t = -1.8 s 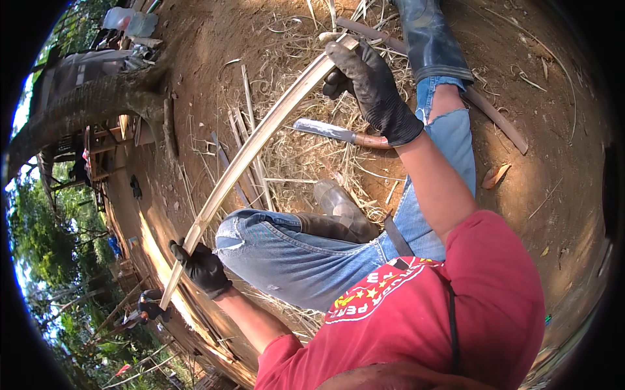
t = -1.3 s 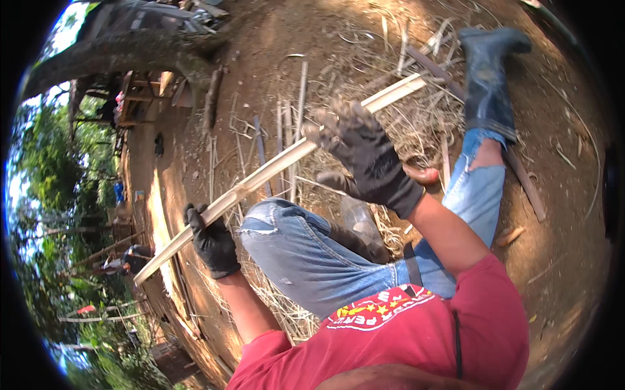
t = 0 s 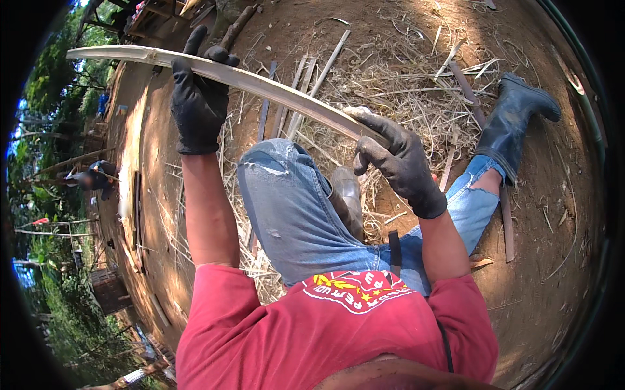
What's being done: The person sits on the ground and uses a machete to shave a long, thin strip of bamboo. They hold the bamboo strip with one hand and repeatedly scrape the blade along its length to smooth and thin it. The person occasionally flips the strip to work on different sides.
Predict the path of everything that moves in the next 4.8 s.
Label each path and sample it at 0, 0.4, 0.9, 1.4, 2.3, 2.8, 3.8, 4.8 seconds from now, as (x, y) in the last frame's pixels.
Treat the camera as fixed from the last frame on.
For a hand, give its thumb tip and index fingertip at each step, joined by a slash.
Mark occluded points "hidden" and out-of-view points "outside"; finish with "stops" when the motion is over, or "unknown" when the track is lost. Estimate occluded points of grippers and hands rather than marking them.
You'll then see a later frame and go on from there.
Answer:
long thin bamboo strip: (220, 73) (189, 62) (178, 46) (190, 68) (206, 25) (215, 6) (183, 12) (199, 4)
left hand: (173, 62)/(202, 34) (168, 62)/(203, 27) (171, 50)/(197, 24) (152, 65)/(194, 65) (197, 45)/(233, 7) (212, 39)/(252, 6) (198, 57)/(250, 42) (229, 51)/(291, 39)
right hand: (364, 139)/(352, 118) (356, 142)/(351, 150) (350, 155)/(355, 154) (341, 182)/(353, 172) (341, 185)/(348, 181) (336, 182)/(330, 176) (328, 202)/(339, 195) (323, 231)/(326, 211)

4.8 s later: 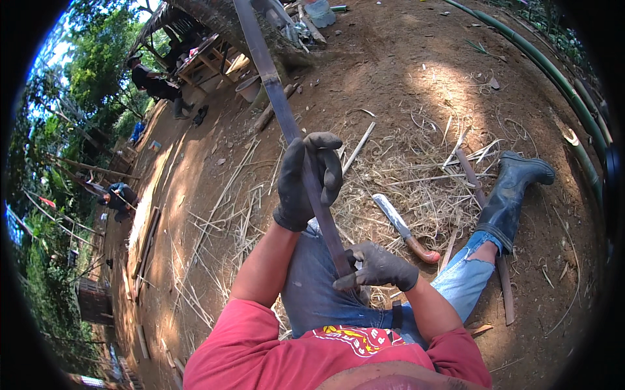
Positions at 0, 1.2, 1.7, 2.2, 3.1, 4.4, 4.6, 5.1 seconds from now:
long thin bamboo strip: (275, 93) (351, 166) (291, 154) (277, 100) (308, 100) (309, 203) (318, 204) (291, 183)
machete with wooden handle: (400, 226) (400, 226) (400, 226) (398, 223) (403, 226) (380, 227) (396, 225) (382, 217)
left hand: (296, 140)/(338, 140) (279, 166)/(314, 163) (196, 135)/(197, 115) (180, 52)/(187, 36) (247, 24)/(258, 16) (182, 207)/(201, 198) (189, 211)/(204, 193) (174, 176)/(182, 166)
right hand: (338, 288)/(342, 274) (384, 152)/(377, 155) (345, 199)/(348, 198) (410, 233)/(414, 224) (392, 245)/(396, 240) (345, 246)/(352, 229) (365, 244)/(371, 228) (355, 233)/(354, 224)

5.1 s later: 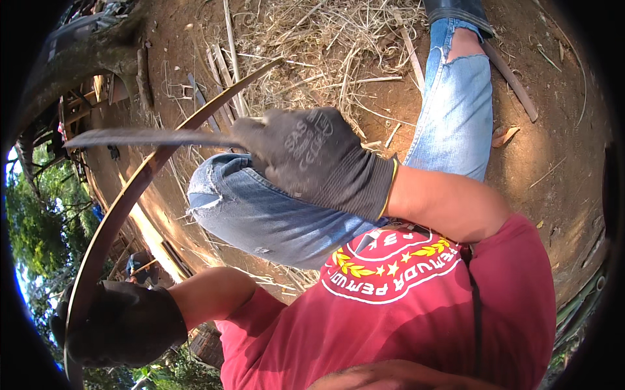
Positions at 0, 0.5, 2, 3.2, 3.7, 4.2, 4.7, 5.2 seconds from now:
long thin bamboo strip: (145, 173) (132, 165) (125, 176) (118, 153) (133, 206) (166, 206) (165, 197) (167, 174)
machete with wooden handle: (210, 140) (243, 86) (259, 86) (249, 80) (125, 239) (183, 210) (187, 210) (197, 184)
left hand: (76, 334)/(71, 313) (58, 272)/(58, 289) (62, 262)/(62, 278) (48, 254)/(43, 236) (87, 335)/(94, 310) (127, 374)/(134, 350) (124, 363)/(139, 361) (117, 365)/(118, 350)
right hand: (269, 135)/(262, 124) (273, 119)/(269, 102) (297, 99)/(289, 82) (291, 98)/(294, 85) (208, 210)/(197, 191) (258, 202)/(236, 181) (253, 203)/(244, 185) (274, 191)/(260, 168)

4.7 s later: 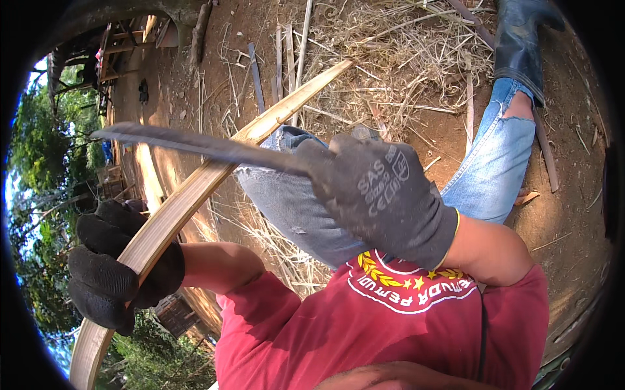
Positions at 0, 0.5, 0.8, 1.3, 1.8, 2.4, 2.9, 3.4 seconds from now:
long thin bamboo strip: (239, 142) (244, 121) (253, 114) (239, 123) (216, 132) (201, 138) (193, 142) (191, 137)
machete with wooden handle: (273, 161) (278, 144) (284, 137) (325, 106) (298, 113) (276, 114) (333, 84) (343, 78)
left hand: (120, 313)/(136, 315) (107, 314)/(114, 295) (92, 306)/(104, 298) (85, 300)/(93, 294) (75, 265)/(85, 278) (73, 258)/(81, 266) (65, 247)/(73, 256) (61, 252)/(68, 257)
right hand: (318, 180)/(317, 160) (333, 176)/(328, 151) (334, 164)/(328, 137) (355, 144)/(351, 121) (335, 141)/(333, 118) (325, 124)/(320, 108) (357, 112)/(356, 98) (358, 103)/(356, 91)

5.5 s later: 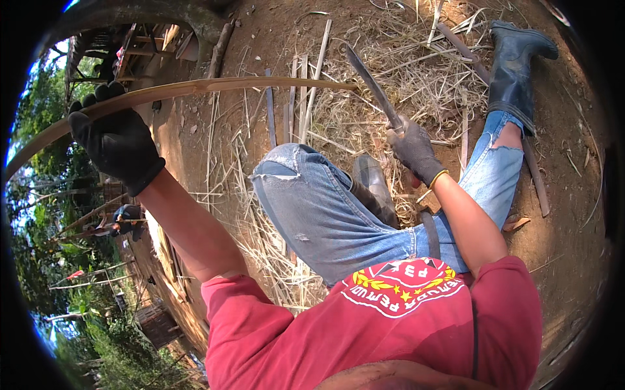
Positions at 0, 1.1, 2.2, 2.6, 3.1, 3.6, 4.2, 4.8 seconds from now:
long thin bamboo strip: (200, 86) (268, 123) (272, 144) (275, 141) (262, 136) (244, 145) (235, 149) (235, 148)
machete with wooden handle: (384, 102) (300, 123) (241, 180) (265, 165) (308, 127) (316, 115) (307, 121) (400, 82)
left hand: (88, 115)/(92, 94) (91, 259)/(90, 234) (112, 292)/(124, 285) (117, 297)/(122, 286) (107, 266)/(106, 242) (105, 253)/(107, 239) (104, 229)/(114, 230) (149, 227)/(144, 237)
right hand: (396, 133)/(406, 123) (322, 152)/(315, 126) (296, 183)/(290, 160) (311, 187)/(306, 161) (338, 149)/(333, 133) (349, 130)/(344, 120) (339, 133)/(337, 124) (387, 102)/(402, 80)

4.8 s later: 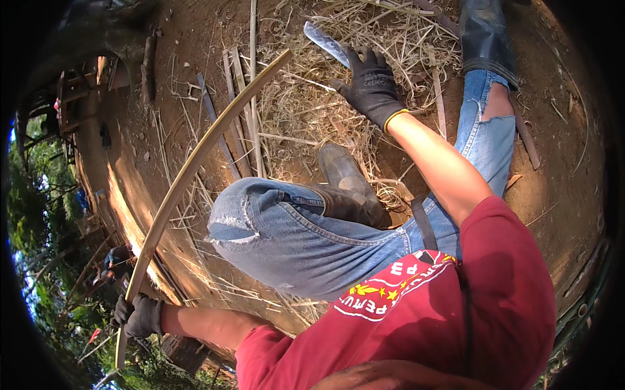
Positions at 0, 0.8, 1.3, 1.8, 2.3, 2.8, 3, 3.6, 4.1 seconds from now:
long thin bamboo strip: (181, 182) (224, 161) (156, 184) (125, 127) (123, 47) (101, 100) (101, 73) (100, 182) (121, 212)
machete with wooden handle: (342, 56) (353, 73) stops
left hand: (134, 300)/(135, 312) (120, 233)/(118, 227) (85, 208)/(81, 195) (129, 173)/(156, 87) (332, 220)/(301, 100) (128, 157)/(131, 80) (161, 126)/(147, 72) (74, 211)/(70, 180) (61, 292)/(52, 277)
right hand: (331, 82)/(344, 50) (455, 63)/(440, 55) (440, 105)/(432, 109) (399, 182)/(393, 178) (351, 180)/(340, 179) (365, 175)/(367, 133) (336, 172)/(314, 140) (405, 65)/(398, 74) (509, 50)/(496, 40)

